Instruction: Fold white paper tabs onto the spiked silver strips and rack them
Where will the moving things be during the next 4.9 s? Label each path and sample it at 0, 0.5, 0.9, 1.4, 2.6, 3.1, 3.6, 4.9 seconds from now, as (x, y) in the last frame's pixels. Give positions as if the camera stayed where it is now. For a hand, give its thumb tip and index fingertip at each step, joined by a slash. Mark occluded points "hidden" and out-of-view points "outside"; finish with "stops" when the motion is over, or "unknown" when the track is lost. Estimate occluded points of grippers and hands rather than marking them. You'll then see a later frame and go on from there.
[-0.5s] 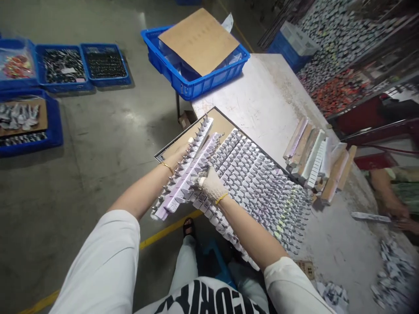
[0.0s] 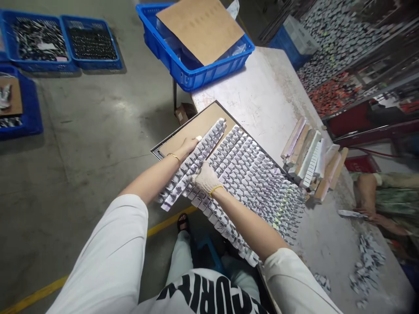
spiked silver strip with white tabs: (191, 160) (193, 162) (189, 160) (198, 153) hidden hidden hidden hidden
spiked silver strip with white tabs: (194, 169) (195, 169) (195, 168) (202, 158) hidden hidden hidden hidden
blue plastic stool: (209, 256) (209, 256) (209, 256) (209, 256) (209, 256) outside (222, 302) hidden
left hand: (206, 139)/(201, 144) (201, 143)/(200, 143) (134, 171)/(137, 170) (162, 175)/(169, 178) unknown

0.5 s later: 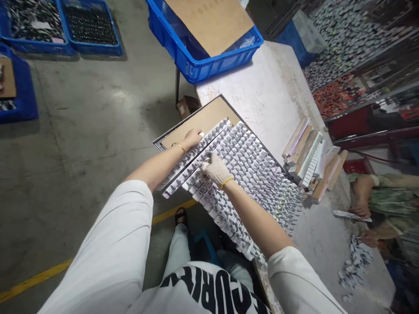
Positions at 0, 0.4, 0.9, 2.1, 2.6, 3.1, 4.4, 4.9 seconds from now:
spiked silver strip with white tabs: (195, 155) (191, 153) (200, 146) hidden hidden hidden hidden hidden
spiked silver strip with white tabs: (197, 162) (197, 162) (204, 152) hidden hidden hidden hidden hidden
blue plastic stool: (205, 250) (205, 250) (205, 250) (205, 250) (240, 303) (215, 291) hidden hidden
small white tab piece: hidden hidden hidden hidden hidden hidden (210, 250) (203, 242)
left hand: (203, 137)/(202, 136) (134, 161)/(138, 160) (163, 167)/(169, 170) unknown

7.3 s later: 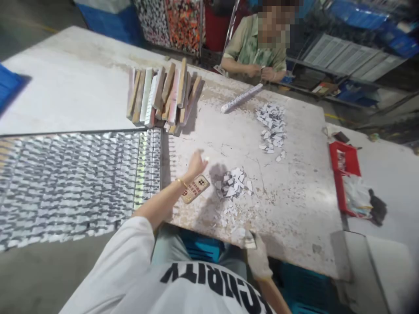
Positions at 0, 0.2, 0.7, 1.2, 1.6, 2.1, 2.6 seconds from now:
long lilac-white slotted strip: hidden hidden hidden (225, 150) (251, 238) (250, 232) (254, 231)
right hand: (249, 230)/(246, 238) (260, 229)/(257, 233) unknown

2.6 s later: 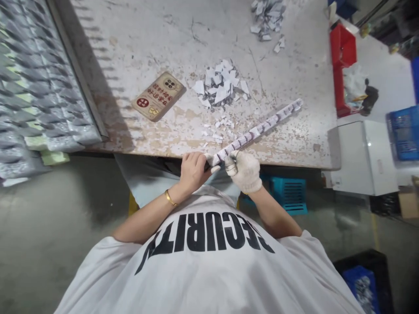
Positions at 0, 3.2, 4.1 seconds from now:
long lilac-white slotted strip: (255, 133) (268, 123) (256, 125)
left hand: (218, 167)/(206, 164) (237, 149)/(224, 159) (229, 168)/(216, 175)
right hand: (227, 158)/(229, 158) (245, 137)/(242, 143) (235, 162)/(234, 169)

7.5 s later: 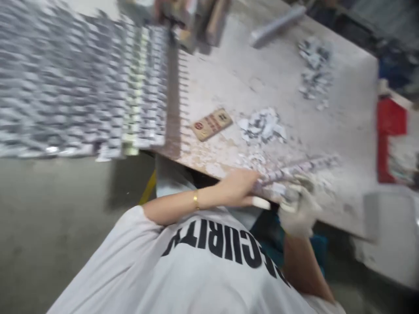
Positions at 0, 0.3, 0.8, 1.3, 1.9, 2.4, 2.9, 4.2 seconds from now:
long lilac-white slotted strip: (295, 173) (297, 169) (298, 165) (292, 167) (302, 171) (302, 171) (302, 171) (283, 169)
handful of white paper tabs: hidden hidden hidden hidden (267, 126) (274, 158) (290, 195) hidden
left hand: (267, 208)/(260, 189) (246, 190)/(245, 181) (246, 189)/(244, 182) (254, 131)/(255, 126) (260, 129)/(263, 133) (276, 165)/(265, 162) (297, 205)/(271, 202) (232, 188)/(236, 182)

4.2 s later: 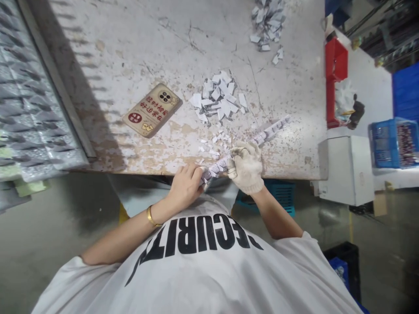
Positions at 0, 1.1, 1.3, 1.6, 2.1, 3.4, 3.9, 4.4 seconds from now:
long lilac-white slotted strip: (245, 149) (242, 150) (243, 149) (241, 149) (241, 149) (243, 148) (246, 152) (252, 156)
right hand: (228, 161)/(228, 161) (227, 159)/(228, 163) (228, 159)/(228, 162) (229, 159)/(229, 163) (231, 162)/(229, 164) (228, 160)/(228, 164) (285, 162)/(272, 164) unknown

